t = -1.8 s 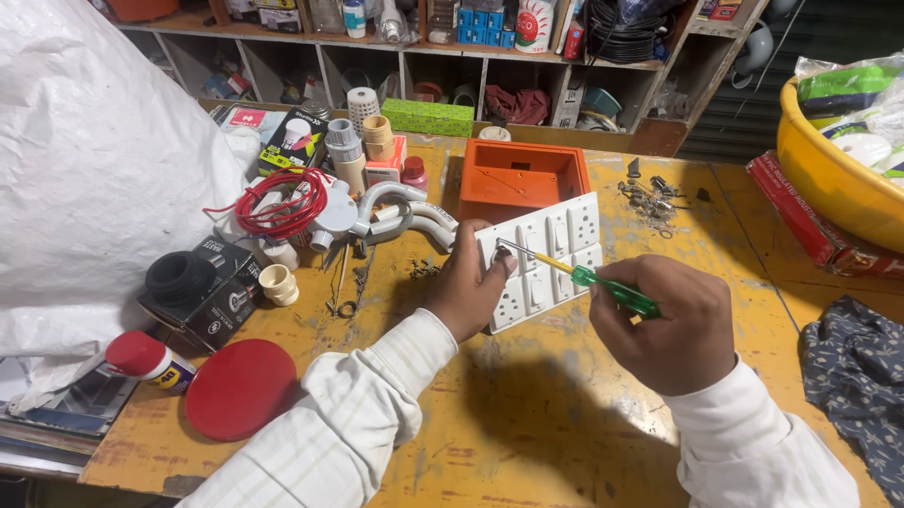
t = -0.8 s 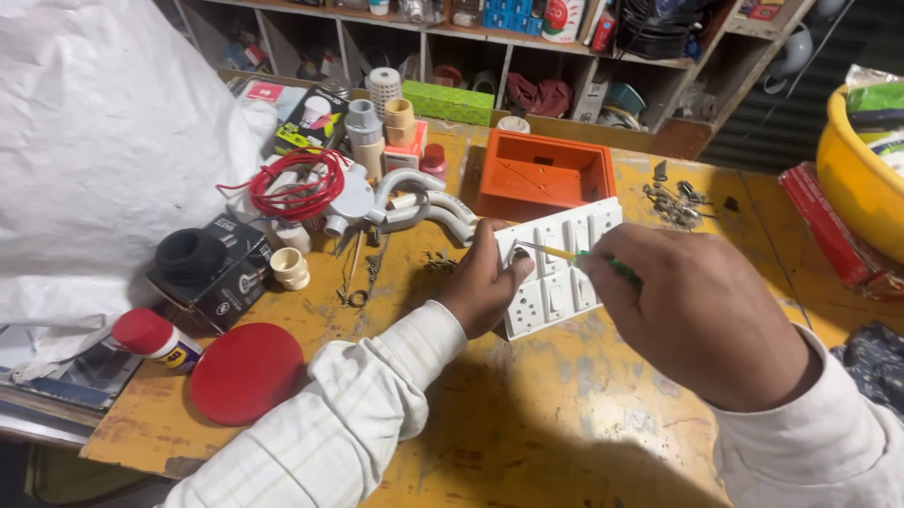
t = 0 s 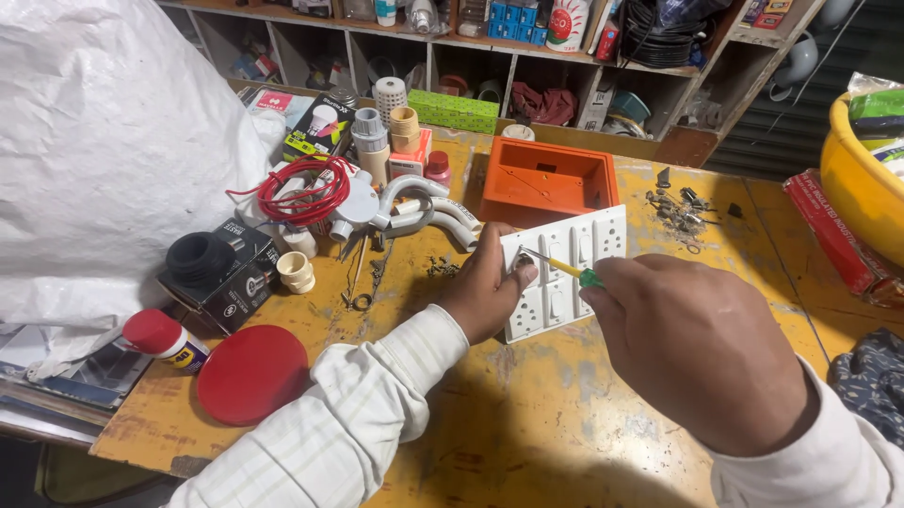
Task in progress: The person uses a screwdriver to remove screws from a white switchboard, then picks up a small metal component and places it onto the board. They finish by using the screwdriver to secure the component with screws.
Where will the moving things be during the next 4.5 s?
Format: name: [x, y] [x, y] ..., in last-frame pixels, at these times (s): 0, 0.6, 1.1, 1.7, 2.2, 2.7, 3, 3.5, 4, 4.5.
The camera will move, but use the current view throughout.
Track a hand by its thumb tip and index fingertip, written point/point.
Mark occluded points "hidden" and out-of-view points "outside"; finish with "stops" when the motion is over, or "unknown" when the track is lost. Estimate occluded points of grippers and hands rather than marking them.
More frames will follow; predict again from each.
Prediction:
green-handled screwdriver: [582, 275] [578, 267] [584, 266] [610, 258] [609, 267] [605, 266] [603, 269] [605, 269] [598, 262] [603, 261]
left hand: [530, 267]/[515, 240] [525, 264]/[510, 237] [528, 265]/[513, 234] [501, 251]/[521, 236] [511, 263]/[520, 247] stops
right hand: [585, 297]/[609, 306] [595, 281]/[616, 239] [592, 287]/[599, 261] [636, 276]/[657, 237] [623, 299]/[632, 261] [616, 291]/[632, 258] [617, 298]/[628, 265] [619, 290]/[625, 254] [617, 276]/[641, 250] [616, 282]/[623, 256]

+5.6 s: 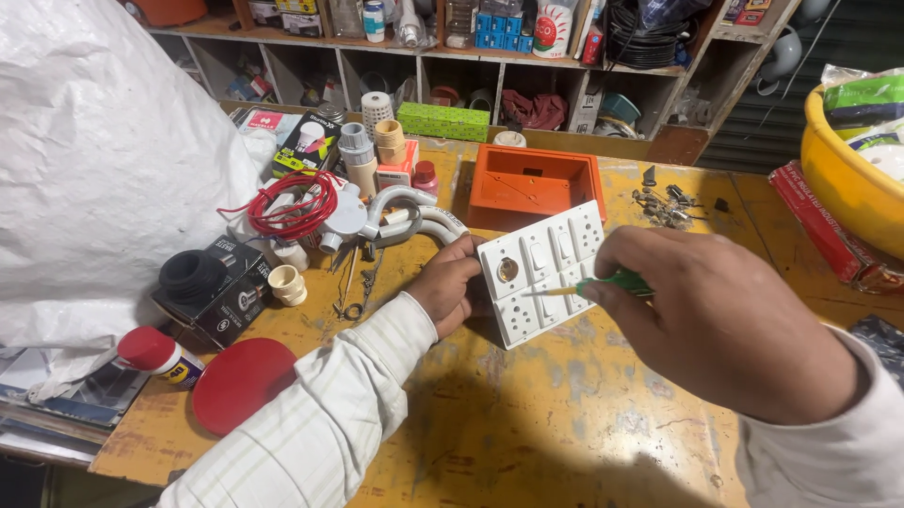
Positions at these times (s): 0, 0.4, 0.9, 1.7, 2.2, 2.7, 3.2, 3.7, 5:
green-handled screwdriver: [583, 289] [570, 285] [575, 286] [573, 287] [580, 271] [585, 265] [582, 266] [573, 272] [574, 285]
left hand: [487, 260]/[495, 251] [487, 259]/[498, 256] [490, 271]/[506, 263] [486, 277]/[506, 259] [493, 283]/[505, 247] stops
right hand: [586, 292]/[616, 282] [564, 292]/[590, 278] [572, 294]/[602, 279] [568, 292]/[596, 277] [596, 267]/[601, 256] [594, 255]/[613, 254] [600, 260]/[613, 263] [593, 276]/[604, 279] [576, 282]/[588, 285]

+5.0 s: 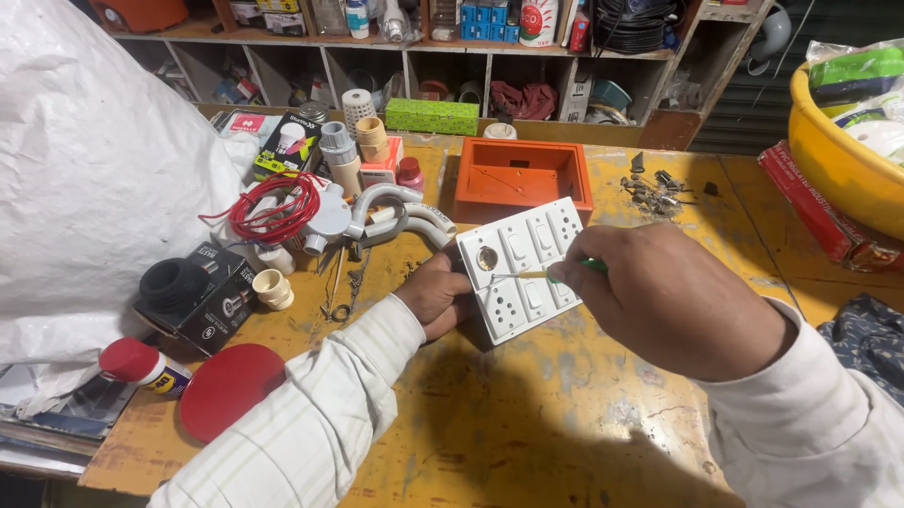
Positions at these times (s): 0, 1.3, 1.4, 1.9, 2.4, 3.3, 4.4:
right hand: [556, 271]/[569, 274] [575, 273]/[587, 241] [556, 282]/[561, 240] [563, 262]/[587, 243] [560, 280]/[564, 253] [573, 266]/[589, 252] [548, 273]/[553, 252]

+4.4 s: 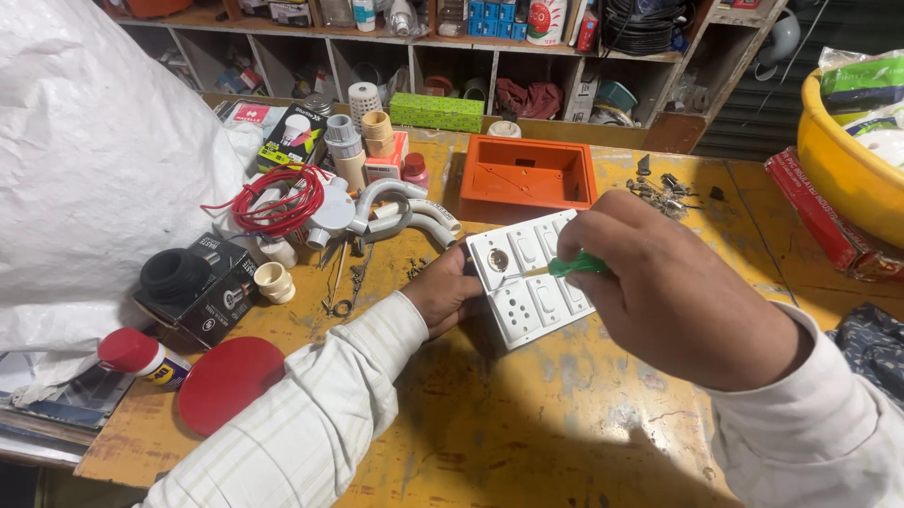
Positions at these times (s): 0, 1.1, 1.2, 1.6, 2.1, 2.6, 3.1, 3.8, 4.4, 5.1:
white switchboard: [535, 278] [541, 276] [544, 276] [546, 272] [544, 277] [540, 281] [543, 279] [551, 284] stops
green-handled screwdriver: [558, 268] [579, 252] [582, 250] [591, 243] [585, 243] [581, 248] [599, 238] [642, 213] [626, 141] [513, 237]
left hand: [498, 283]/[507, 243] [503, 279]/[512, 245] [502, 280]/[513, 246] [508, 278]/[515, 249] [505, 280]/[512, 248] [501, 284]/[507, 251] [505, 279]/[510, 254] [496, 284]/[509, 261] [489, 257]/[499, 259] [482, 258]/[494, 256]
right hand: [561, 277]/[567, 257] [592, 258]/[602, 230] [595, 257]/[603, 234] [616, 251]/[616, 227] [595, 260]/[602, 226] [595, 255]/[603, 226] [611, 242]/[621, 227] [660, 210]/[675, 199] [640, 182]/[652, 153] [525, 257]/[522, 246]

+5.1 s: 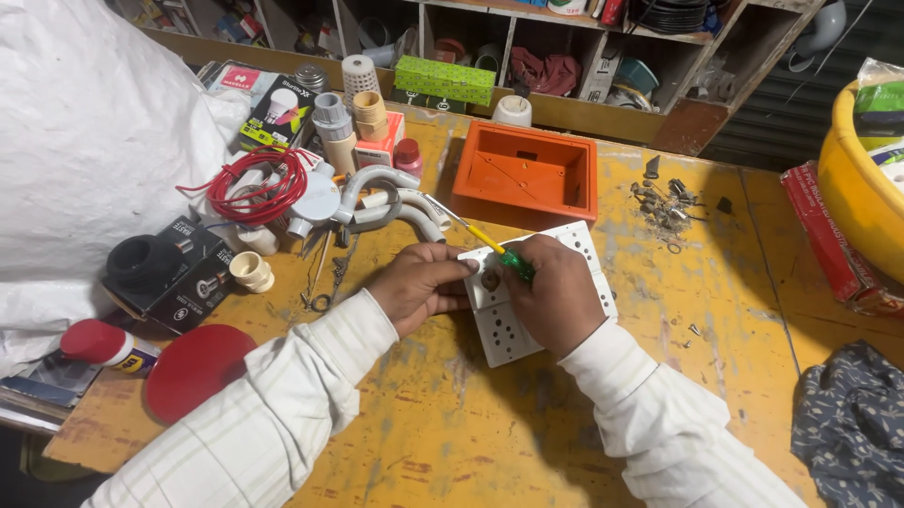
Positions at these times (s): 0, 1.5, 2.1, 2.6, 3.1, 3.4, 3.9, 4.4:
white switchboard: [537, 294] [533, 301] [538, 306] [540, 307] [532, 305] [554, 332] [563, 338] [572, 339]
green-handled screwdriver: [497, 250] [460, 320] [447, 336] [449, 351] [554, 296] [563, 295] [596, 322] [610, 386]
small metal screw: hidden hidden hidden hidden [474, 384] [474, 384] [474, 384] [492, 362]
left hand: [466, 266]/[479, 263] [474, 286]/[478, 266] [476, 297]/[484, 262] [480, 289]/[483, 258] [478, 294]/[477, 247] [497, 332]/[510, 287] [411, 261]/[410, 251] [458, 307]/[457, 302]
right hand: [508, 272]/[505, 260] [510, 317]/[513, 301] [499, 322]/[502, 311] [492, 329]/[493, 313] [576, 311]/[585, 277] [576, 303]/[582, 285] [614, 325]/[619, 304] [489, 392]/[482, 379]

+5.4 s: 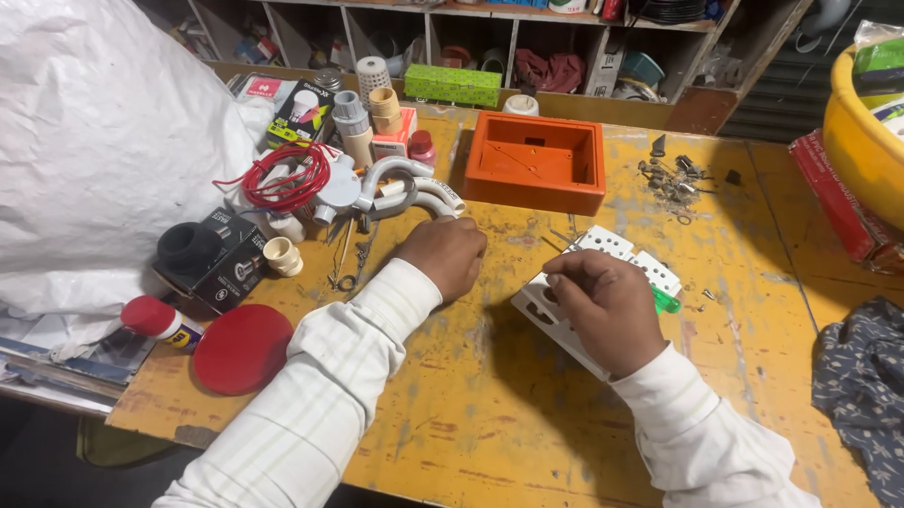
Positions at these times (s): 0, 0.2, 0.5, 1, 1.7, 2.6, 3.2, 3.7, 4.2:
left hand: [472, 258]/[473, 254] [497, 247]/[493, 242] [526, 257]/[531, 261] [531, 264]/[536, 265] [534, 274]/[540, 268] [536, 282]/[535, 271] [535, 289]/[536, 277] [536, 289]/[535, 278] [436, 239]/[436, 237]
right hand: [555, 281]/[549, 274] [559, 277]/[555, 267] [554, 270]/[549, 261] [552, 271]/[546, 266] [555, 273]/[549, 268] [553, 271]/[551, 284] [565, 263]/[555, 291] [558, 270]/[542, 296] [576, 251]/[572, 289]

